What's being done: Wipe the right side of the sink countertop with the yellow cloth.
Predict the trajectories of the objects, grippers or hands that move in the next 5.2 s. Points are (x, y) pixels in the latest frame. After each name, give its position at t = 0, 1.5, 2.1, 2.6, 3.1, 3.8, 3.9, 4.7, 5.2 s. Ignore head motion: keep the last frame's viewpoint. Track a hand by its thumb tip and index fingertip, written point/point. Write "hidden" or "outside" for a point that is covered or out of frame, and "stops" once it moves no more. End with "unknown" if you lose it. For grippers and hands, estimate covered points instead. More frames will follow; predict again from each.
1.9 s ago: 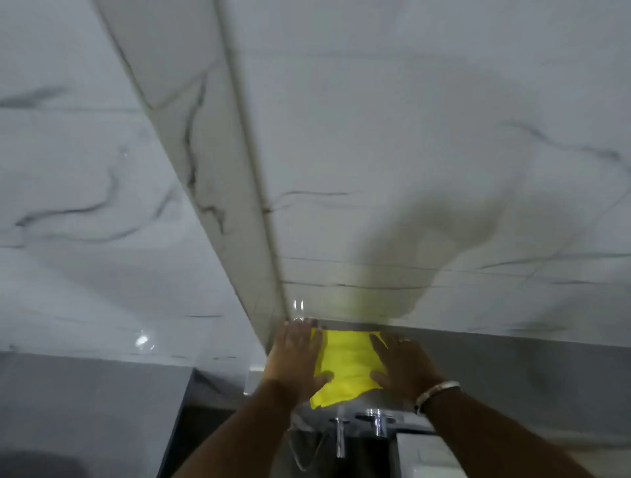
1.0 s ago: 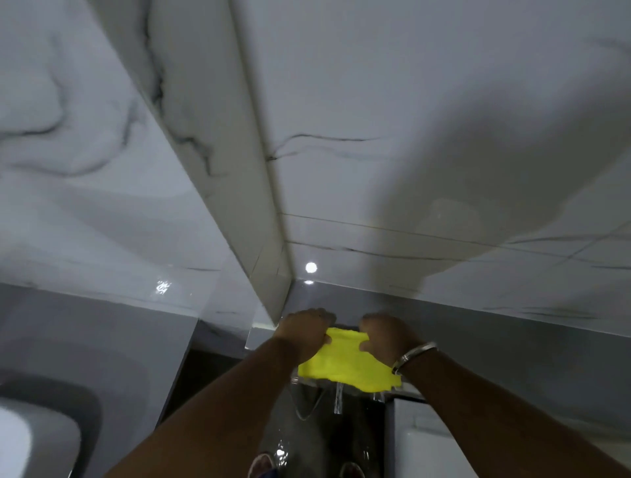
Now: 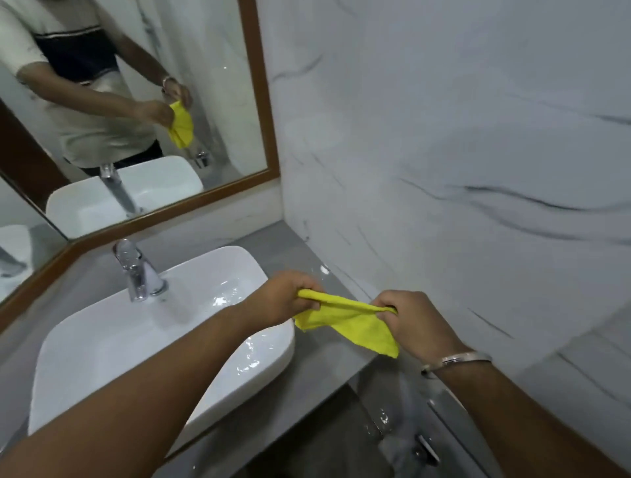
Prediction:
yellow cloth: (348, 319) (290, 262) (288, 276) (293, 273) (319, 300) (342, 328) (336, 314) (282, 260) (331, 327)
left hand: (314, 308)/(317, 302) (279, 281)/(256, 249) (277, 281)/(257, 247) (277, 278)/(258, 246) (283, 296)/(276, 275) (294, 334)/(285, 307) (294, 334)/(283, 306) (294, 341)/(267, 305) (286, 343)/(262, 311)
right hand: (379, 316)/(372, 313) (285, 272)/(287, 262) (281, 291)/(277, 273) (287, 286)/(289, 275) (309, 308)/(314, 290) (335, 337)/(335, 319) (324, 325)/(330, 309) (269, 271)/(265, 260) (328, 329)/(318, 316)

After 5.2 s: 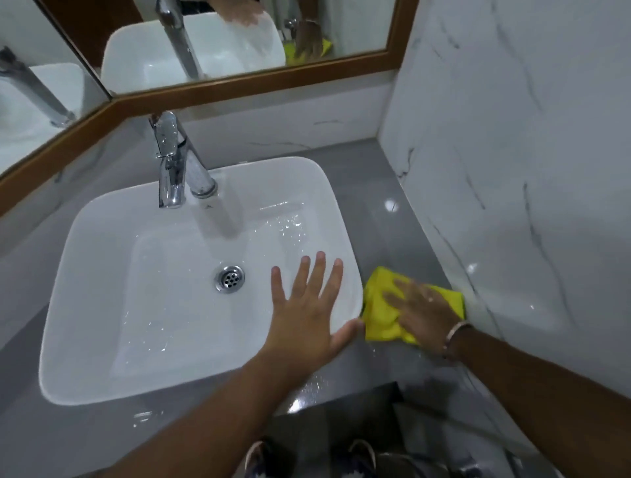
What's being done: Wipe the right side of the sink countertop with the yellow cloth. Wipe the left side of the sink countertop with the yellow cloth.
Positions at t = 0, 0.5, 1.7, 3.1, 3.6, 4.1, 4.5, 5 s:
yellow cloth: (405, 307) (423, 322) (413, 340) (280, 390) (80, 449) (158, 435) (55, 441) outside
left hand: (348, 325)/(327, 268) (245, 341)/(227, 288) (239, 341)/(223, 289) (79, 358)/(75, 309) (5, 441)/outside (158, 464)/(159, 425) (73, 456)/(75, 421) (22, 428)/(10, 395)
right hand: (399, 307)/(390, 284) (405, 327)/(415, 300) (389, 344)/(413, 325) (260, 388)/(293, 365) outside/(11, 424) (3, 402)/(14, 358) (3, 397)/(32, 358) (14, 393)/(44, 360)

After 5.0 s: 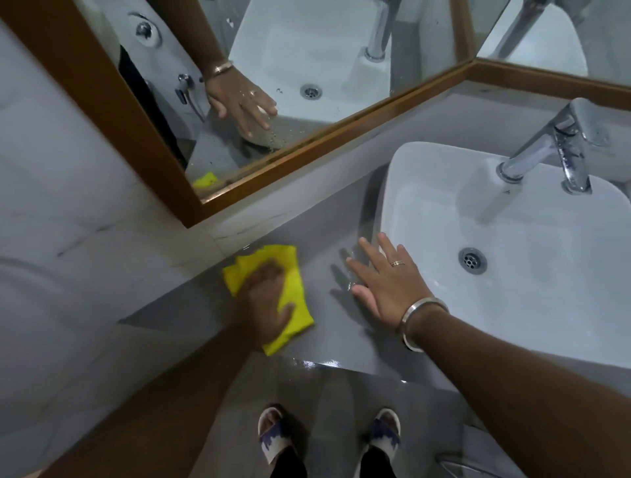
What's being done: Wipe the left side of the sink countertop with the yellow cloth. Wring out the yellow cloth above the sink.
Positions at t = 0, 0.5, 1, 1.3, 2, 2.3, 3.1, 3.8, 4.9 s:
yellow cloth: (270, 295) (309, 272) (305, 250) (278, 285) (321, 252) (203, 314) (232, 312) (339, 319) (581, 269)
left hand: (291, 306)/(276, 274) (335, 288)/(316, 253) (341, 260)/(314, 235) (307, 295)/(282, 264) (344, 264)/(323, 230) (234, 313)/(206, 288) (261, 324)/(239, 299) (312, 343)/(335, 296) (524, 255)/(532, 247)
right hand: (355, 284)/(356, 264) (355, 285)/(358, 267) (350, 277)/(354, 263) (353, 276)/(360, 267) (349, 277)/(358, 264) (348, 278)/(358, 265) (353, 283)/(357, 263) (322, 382)/(358, 326) (573, 285)/(581, 286)

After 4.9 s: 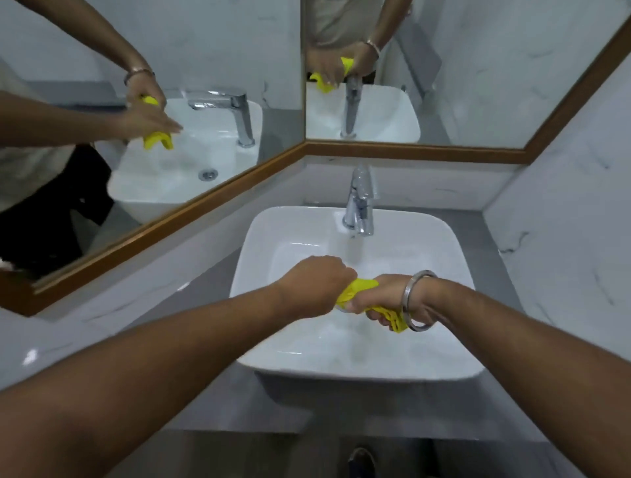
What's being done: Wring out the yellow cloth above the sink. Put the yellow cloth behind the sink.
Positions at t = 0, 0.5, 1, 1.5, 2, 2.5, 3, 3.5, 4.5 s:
yellow cloth: (367, 299) (371, 293) (352, 319) (352, 316) (362, 295) (352, 307) (445, 338) outside outside
left hand: (332, 293)/(340, 285) (352, 296)/(351, 293) (380, 316)/(358, 320) (375, 318)/(361, 319) (341, 296)/(338, 273) (364, 306)/(350, 297) (413, 308)/(395, 293) outside outside
right hand: (348, 315)/(361, 314) (372, 314)/(387, 310) (366, 292)/(363, 294) (362, 286)/(355, 288) (365, 296)/(365, 282) (380, 309)/(385, 288) (474, 351)/(487, 356) outside outside

